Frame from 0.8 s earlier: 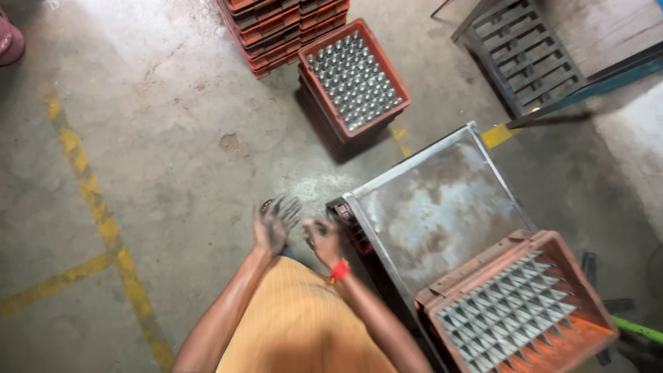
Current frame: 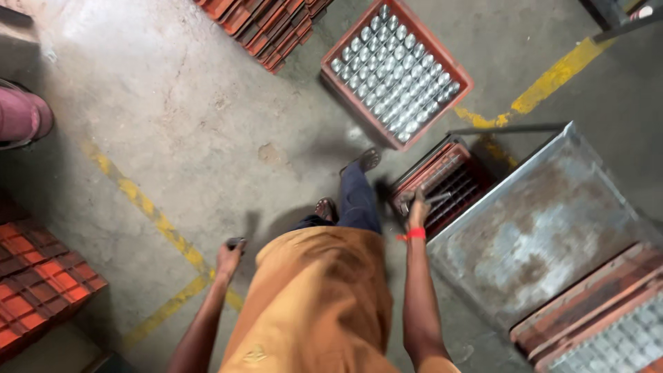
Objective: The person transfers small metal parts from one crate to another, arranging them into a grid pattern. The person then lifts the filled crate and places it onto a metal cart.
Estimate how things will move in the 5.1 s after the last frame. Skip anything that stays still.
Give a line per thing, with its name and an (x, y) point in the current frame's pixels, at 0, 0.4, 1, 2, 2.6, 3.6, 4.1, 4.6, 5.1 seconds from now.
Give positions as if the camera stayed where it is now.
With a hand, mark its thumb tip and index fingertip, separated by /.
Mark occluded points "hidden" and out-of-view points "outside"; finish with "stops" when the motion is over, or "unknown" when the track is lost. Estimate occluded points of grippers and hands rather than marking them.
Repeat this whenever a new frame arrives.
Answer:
red crate filled with shiny metal parts: (395, 73) (395, 73) (384, 103) (343, 158) (452, 237) (525, 243) (535, 244) (533, 224) (535, 218)
short metal rod tool: (433, 199) hidden hidden hidden hidden (462, 305) (470, 295) outside outside
left hand: (248, 233)/(246, 240) (213, 266)/(206, 272) (322, 98)/(321, 84) (327, 87)/(329, 86) (494, 174)/(468, 152) (576, 223)/(605, 202) (456, 184)/(454, 166) (491, 204)/(475, 185) (494, 190)/(468, 179)
right hand: (424, 179)/(408, 188) (427, 122)/(428, 136) (380, 161)/(380, 173) (355, 235)/(360, 233) (425, 301)/(421, 298) (464, 281)/(456, 275) (471, 283)/(448, 284) outside/(660, 372) (641, 348)/outside

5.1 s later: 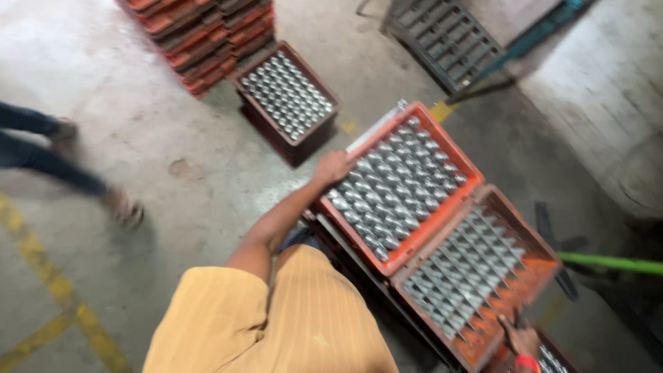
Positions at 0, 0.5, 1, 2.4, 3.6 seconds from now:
short metal rod tool: (517, 323) (513, 322) (518, 309) stops

